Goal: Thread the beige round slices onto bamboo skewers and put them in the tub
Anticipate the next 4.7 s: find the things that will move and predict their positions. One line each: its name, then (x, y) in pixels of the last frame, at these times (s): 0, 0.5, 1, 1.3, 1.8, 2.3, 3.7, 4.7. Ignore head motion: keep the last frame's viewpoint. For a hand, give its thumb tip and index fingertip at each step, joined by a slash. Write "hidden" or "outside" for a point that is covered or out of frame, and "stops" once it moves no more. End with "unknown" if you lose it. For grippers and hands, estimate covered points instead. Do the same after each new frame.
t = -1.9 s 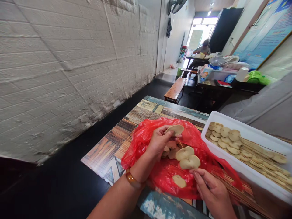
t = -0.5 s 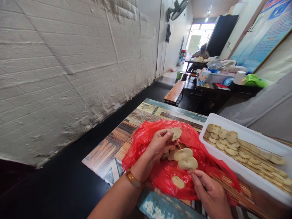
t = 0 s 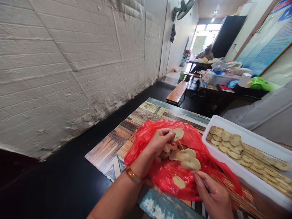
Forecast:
left hand: (177, 133)/(174, 139) (177, 133)/(175, 138) (176, 136)/(173, 141) (178, 138)/(176, 143) (178, 138)/(177, 143) (178, 137)/(176, 141) (178, 138)/(177, 142) (178, 133)/(182, 137)
right hand: (196, 177)/(190, 175) (196, 177)/(191, 175) (195, 178)/(190, 176) (195, 178)/(190, 176) (194, 178)/(190, 176) (195, 177)/(191, 175) (194, 176)/(189, 175) (191, 173)/(187, 175)

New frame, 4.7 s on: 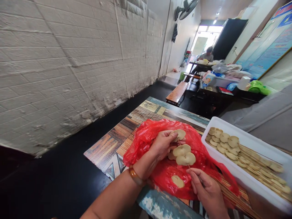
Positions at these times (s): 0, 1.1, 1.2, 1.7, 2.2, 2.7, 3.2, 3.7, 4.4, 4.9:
bamboo skewer with beige slices: (185, 157) (185, 158) (185, 158) (185, 158) (186, 157) (184, 158) (185, 158) (190, 156) (201, 155) (198, 155)
beige round slice: (180, 134) (180, 136) (180, 136) (181, 137) (182, 139) (181, 139) (181, 141) (185, 138) (197, 137) (195, 138)
left hand: (179, 133)/(182, 137) (180, 134)/(183, 139) (180, 133)/(184, 138) (181, 135)/(184, 139) (184, 137)/(184, 142) (183, 138)/(185, 141) (186, 141)/(184, 145) (184, 139)/(186, 143) (166, 141)/(167, 141) (165, 147)/(168, 142)
right hand: (190, 173)/(186, 174) (191, 174)/(187, 176) (191, 174)/(187, 174) (191, 174)/(186, 174) (192, 174)/(187, 174) (192, 174)/(187, 174) (192, 175)/(187, 174) (194, 172)/(190, 172) (206, 172)/(200, 170) (207, 174)/(199, 172)

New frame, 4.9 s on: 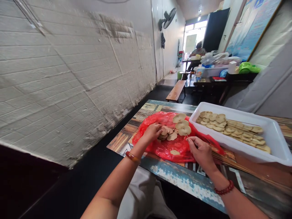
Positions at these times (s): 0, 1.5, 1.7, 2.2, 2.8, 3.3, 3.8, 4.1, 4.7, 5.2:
bamboo skewer with beige slices: (184, 130) (187, 129) (187, 129) (190, 126) (191, 128) (189, 130) (181, 136) stops
beige round slice: (180, 118) (183, 117) (183, 118) (185, 114) (186, 115) (182, 118) (174, 125) stops
beige round slice: hidden (161, 121) (162, 121) (171, 117) (174, 119) (169, 116) (165, 115) stops
left hand: (162, 131)/(164, 128) (160, 124)/(160, 124) (162, 124)/(161, 123) (171, 121)/(171, 118) (171, 117)/(173, 116) (170, 117)/(168, 118) (165, 115)/(165, 113) stops
right hand: (189, 140)/(187, 142) (191, 139)/(188, 140) (192, 138)/(188, 140) (194, 135)/(192, 138) (194, 135)/(193, 138) (190, 140)/(190, 143) (184, 144)/(183, 146) stops

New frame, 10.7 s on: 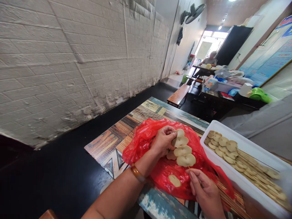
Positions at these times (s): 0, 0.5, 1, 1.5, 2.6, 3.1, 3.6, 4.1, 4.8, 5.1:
bamboo skewer with beige slices: (185, 158) (186, 157) (186, 156) (189, 147) (191, 147) (189, 148) (188, 149) (189, 149) (184, 152) (184, 151)
beige round slice: (181, 142) (182, 141) (184, 140) (185, 132) (187, 129) (183, 130) (182, 131) (182, 132) (180, 134) (181, 135)
beige round slice: (179, 134) (181, 133) (179, 133) (182, 125) (184, 123) (180, 124) (179, 124) (180, 125) (175, 128) (176, 127)
left hand: (179, 133)/(175, 133) (179, 130)/(177, 131) (184, 136)/(183, 134) (186, 137)/(188, 139) (198, 150)/(198, 154) (189, 137)/(189, 140) (190, 140)/(190, 143) (189, 138)/(188, 140) (182, 134)/(182, 137) (183, 135)/(182, 138)
right hand: (189, 173)/(186, 174) (190, 172)/(187, 173) (190, 172)/(185, 169) (196, 168)/(189, 168) (194, 163)/(188, 167) (193, 164)/(188, 169) (192, 165)/(188, 171) (192, 166)/(188, 172) (189, 168)/(186, 174) (189, 168)/(186, 172)

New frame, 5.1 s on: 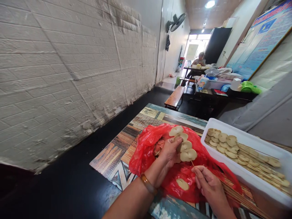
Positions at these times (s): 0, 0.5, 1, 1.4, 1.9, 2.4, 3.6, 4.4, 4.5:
bamboo skewer with beige slices: (188, 153) (184, 156) (184, 156) (185, 156) (186, 155) (193, 151) (248, 150) (235, 144) (233, 143)
beige round slice: (182, 137) (178, 141) (179, 141) (179, 141) (179, 140) (186, 136) (231, 137) (220, 134) (219, 134)
beige round slice: (176, 131) (172, 134) (174, 134) (175, 134) (176, 133) (182, 129) (223, 132) (214, 131) (212, 130)
left hand: (184, 138)/(183, 141) (175, 132)/(176, 135) (177, 134)/(177, 137) (174, 132)/(176, 134) (173, 130)/(176, 132) (192, 143)/(191, 139) (185, 136)/(186, 133) (181, 134)/(184, 132) (181, 134)/(184, 132)
right hand: (194, 170)/(193, 174) (192, 172)/(193, 180) (192, 173)/(192, 180) (193, 172)/(192, 177) (194, 171)/(192, 175) (198, 167)/(194, 171) (270, 165)/(262, 166) unknown

